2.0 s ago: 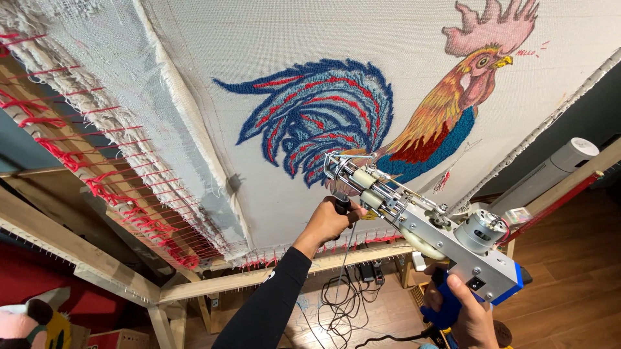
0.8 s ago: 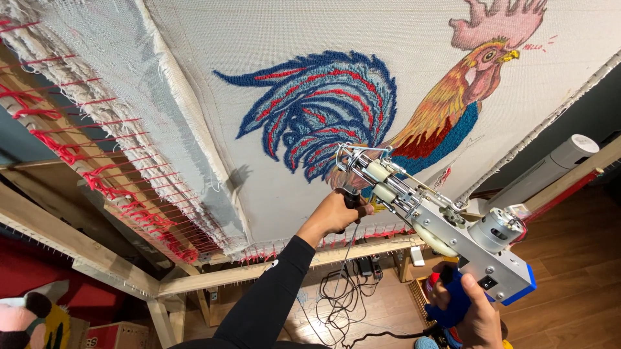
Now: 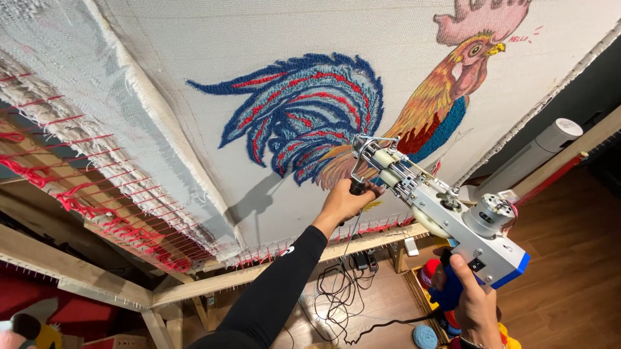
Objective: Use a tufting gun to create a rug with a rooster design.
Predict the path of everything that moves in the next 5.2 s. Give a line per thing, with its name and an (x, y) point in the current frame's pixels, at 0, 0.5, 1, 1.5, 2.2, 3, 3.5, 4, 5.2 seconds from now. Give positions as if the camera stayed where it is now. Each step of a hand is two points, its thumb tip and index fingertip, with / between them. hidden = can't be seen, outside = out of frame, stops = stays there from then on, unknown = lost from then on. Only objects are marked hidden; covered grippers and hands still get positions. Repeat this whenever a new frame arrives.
silver and blue tufting gun: (442, 212) (447, 201) (440, 205) (441, 205) (440, 204) (439, 205) (439, 203) (439, 202) (409, 179)
left hand: (379, 192)/(371, 199) (384, 185)/(379, 188) (379, 183)/(374, 182) (384, 183)/(377, 186) (384, 184)/(379, 186) (383, 185)/(377, 189) (382, 184)/(378, 186) (382, 182)/(379, 184) (364, 157)/(354, 161)
right hand: (454, 258)/(445, 252) (462, 246)/(456, 241) (456, 258)/(450, 242) (451, 258)/(448, 243) (448, 254)/(440, 244) (451, 259)/(449, 252) (450, 256)/(442, 242) (446, 255)/(441, 242) (412, 229)/(412, 218)

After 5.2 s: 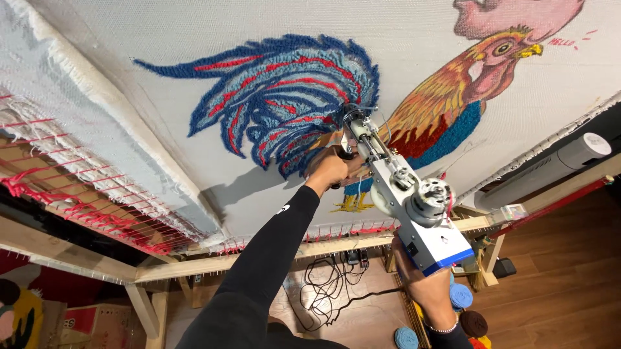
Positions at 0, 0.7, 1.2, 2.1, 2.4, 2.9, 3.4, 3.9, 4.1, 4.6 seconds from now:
silver and blue tufting gun: (405, 191) (391, 191) (429, 206) (451, 217) (448, 213) (415, 191) (402, 190) (409, 187) (410, 184) (394, 185)
left hand: (361, 159)/(351, 161) (363, 150)/(360, 155) (375, 174)/(372, 177) (388, 184)/(380, 190) (386, 183)/(385, 190) (372, 161)/(370, 167) (372, 158)/(368, 166) (370, 154)/(359, 165) (371, 151)/(359, 161) (357, 147)/(356, 148)
right hand: (397, 249)/(399, 237) (411, 251)/(417, 221) (432, 272)/(438, 255) (452, 280)/(449, 256) (450, 275)/(448, 252) (416, 254)/(421, 240) (417, 251)/(421, 231) (411, 248)/(417, 233) (411, 247)/(419, 233) (416, 244)/(421, 217)

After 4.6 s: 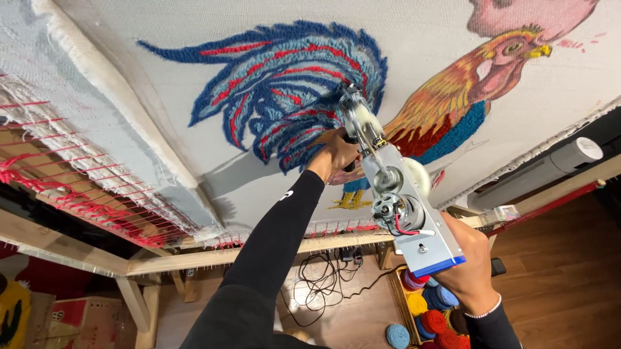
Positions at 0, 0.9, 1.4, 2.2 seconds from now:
silver and blue tufting gun: (394, 181) (502, 207) (494, 201) (464, 201)
left hand: (357, 141)/(355, 143) (413, 171)/(411, 164) (360, 126)/(354, 131) (394, 179)/(391, 178)
right hand: (416, 242)/(423, 214) (507, 281)/(498, 250) (497, 278)/(486, 250) (473, 271)/(458, 244)

